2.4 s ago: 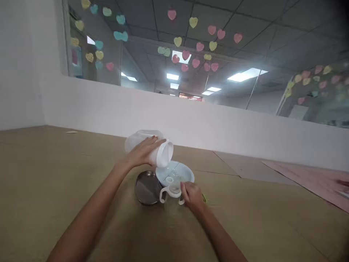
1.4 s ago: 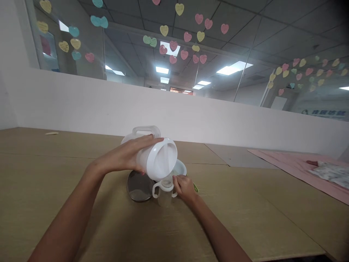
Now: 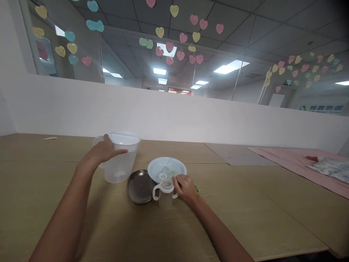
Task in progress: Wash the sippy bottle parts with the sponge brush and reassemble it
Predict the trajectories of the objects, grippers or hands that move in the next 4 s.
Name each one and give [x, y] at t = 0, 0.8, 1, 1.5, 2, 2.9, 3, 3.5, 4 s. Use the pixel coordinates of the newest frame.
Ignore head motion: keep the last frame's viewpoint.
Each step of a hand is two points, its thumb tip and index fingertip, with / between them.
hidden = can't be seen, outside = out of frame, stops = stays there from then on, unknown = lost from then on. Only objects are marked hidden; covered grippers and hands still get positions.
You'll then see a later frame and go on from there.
clear plastic pitcher with lid: [121, 158] [111, 158] stops
yellow sponge brush with green handle: [196, 188] [187, 170] [186, 167] [187, 167] [186, 164] [180, 167] [178, 171] [186, 166] [188, 167]
clear straw with disc top and white weight: hidden [171, 170] [173, 173] [168, 165] [173, 157] [169, 150] [165, 149] [153, 156] [139, 183]
left hand: [130, 149]/[112, 138] [174, 174]/[173, 178] [175, 175]/[168, 179] [170, 155]/[171, 160] [176, 155]/[176, 152] [169, 145]/[173, 144] [166, 143]/[169, 142] [157, 155]/[157, 155] [151, 164]/[144, 163]
right hand: [174, 179]/[176, 187] [188, 179]/[186, 178] [187, 174]/[186, 176] [190, 175]/[189, 175] [189, 178]/[188, 174] [188, 177]/[186, 175] [189, 178]/[187, 180] [194, 177]/[191, 172] [195, 178]/[192, 174]

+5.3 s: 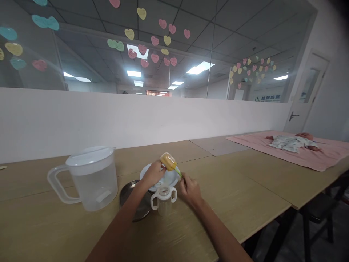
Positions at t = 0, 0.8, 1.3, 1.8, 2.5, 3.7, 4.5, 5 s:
yellow sponge brush with green handle: [177, 170] [178, 175] [182, 166] [183, 166] [180, 168] stops
clear dome bottle cap: [167, 161] [165, 169] [128, 189] [123, 198] stops
clear silicone nipple: [166, 175] [166, 175] [166, 175] [164, 177] [158, 163] [141, 201] stops
left hand: [167, 168]/[168, 166] [165, 167]/[169, 159] [133, 186]/[138, 179] [164, 177]/[168, 176] [160, 158]/[159, 161] [136, 195]/[142, 189] [147, 190]/[152, 183] [162, 187]/[162, 188]

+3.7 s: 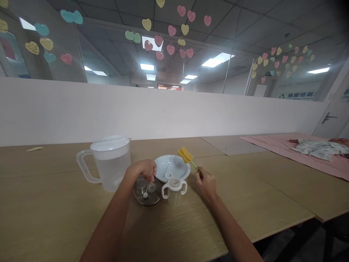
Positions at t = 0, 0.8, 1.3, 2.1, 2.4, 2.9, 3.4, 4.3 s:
clear sippy bottle with white handles: [174, 191] [174, 191] [174, 191] [174, 191] [174, 191] [174, 191] [185, 189] [155, 151]
yellow sponge brush with green handle: [192, 162] [193, 163] [191, 163] [194, 165] [193, 165] [194, 165] [204, 151] [178, 135]
white screw collar ring: [168, 176] [168, 176] [170, 175] [163, 151] [149, 176] [153, 189] stops
left hand: [149, 182]/[154, 177] [158, 179]/[163, 173] [173, 178]/[172, 179] [165, 151]/[159, 158] [152, 180]/[150, 177] [164, 182]/[162, 180] [184, 191]/[190, 175] [165, 154]/[165, 140]
right hand: [199, 172]/[196, 170] [198, 173]/[195, 171] [198, 173]/[195, 171] [198, 175]/[195, 172] [199, 175]/[195, 172] [200, 175]/[196, 172] [204, 166]/[203, 161] [197, 126]/[197, 128]

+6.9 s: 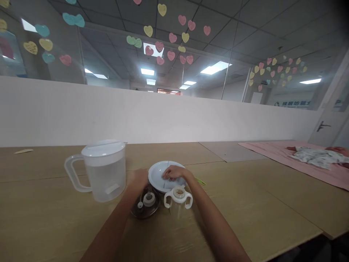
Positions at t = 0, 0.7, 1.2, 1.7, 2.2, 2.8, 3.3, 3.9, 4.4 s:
clear straw with disc top and white weight: [141, 196] [156, 161] [160, 162] [159, 157] [161, 157] [162, 162] [164, 158] [170, 158] [162, 160]
thin wire straw brush: [165, 179] [176, 138] [172, 142] [169, 139] [176, 138] [170, 155] [177, 152] [181, 151] [176, 162]
left hand: [151, 187]/[150, 184] [161, 165]/[153, 167] [163, 163]/[162, 164] [165, 160]/[158, 165] [166, 159]/[161, 164] [167, 165]/[159, 169] [170, 159]/[168, 162] [175, 160]/[173, 164] [168, 163]/[168, 164]
right hand: [168, 179]/[165, 181] [171, 148]/[173, 139] [168, 152]/[169, 151] [165, 148]/[165, 148] [168, 148]/[168, 147] [187, 133]/[177, 140] [172, 142]/[165, 147] [189, 134]/[185, 150] [225, 145]/[220, 150]

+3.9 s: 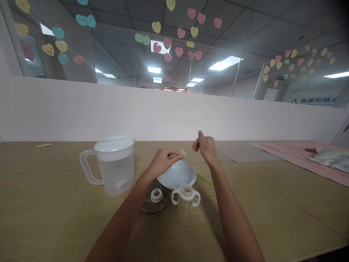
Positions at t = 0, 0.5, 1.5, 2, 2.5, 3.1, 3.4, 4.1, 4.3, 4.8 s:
clear straw with disc top and white weight: [179, 154] [173, 156] [176, 156] [186, 169] [186, 167] [186, 164] [181, 168] [180, 167] hidden hidden
clear silicone nipple: [156, 193] [156, 193] [156, 193] hidden hidden hidden hidden hidden hidden [181, 154]
white screw collar ring: [156, 196] [156, 196] [156, 196] [156, 196] [156, 196] [156, 196] [157, 196] [157, 179] [162, 175] [182, 155]
thin wire straw brush: [191, 148] [186, 157] [175, 177] [175, 177] [175, 177] [175, 177] [175, 177] [175, 177] hidden hidden
left hand: [183, 157]/[181, 161] [175, 160]/[175, 161] [178, 156]/[180, 159] [188, 177]/[188, 176] [189, 197]/[191, 191] [181, 200]/[182, 181] [159, 193]/[160, 187] [159, 176]/[158, 177] [173, 158]/[172, 162] [179, 146]/[178, 149]
right hand: [198, 131]/[193, 148] [235, 144]/[230, 149] [178, 156]/[172, 152] [188, 167]/[183, 169] unknown

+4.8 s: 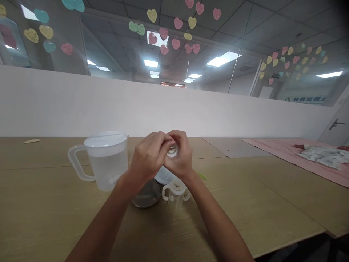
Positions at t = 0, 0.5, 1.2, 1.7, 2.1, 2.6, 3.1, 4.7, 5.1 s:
clear silicone nipple: [172, 150] hidden hidden [188, 145] [189, 164] [182, 170] [180, 172] [178, 178] hidden
white screw collar ring: [172, 151] [184, 144] [194, 139] [188, 154] [189, 172] [182, 178] [179, 180] [177, 185] [176, 185]
left hand: [170, 142]/[170, 145] [182, 153]/[182, 154] [177, 150]/[182, 145] [183, 186]/[186, 181] [180, 187]/[182, 186] [179, 189]/[177, 176] [179, 192]/[178, 181] [173, 200]/[177, 186] [174, 201]/[175, 187]
right hand: [164, 147]/[167, 137] [180, 148]/[176, 142] [188, 136]/[191, 141] [181, 144]/[190, 154] [189, 169]/[188, 166] [183, 174]/[182, 173] [184, 177]/[182, 178] [174, 178]/[176, 171] [174, 175]/[172, 168]

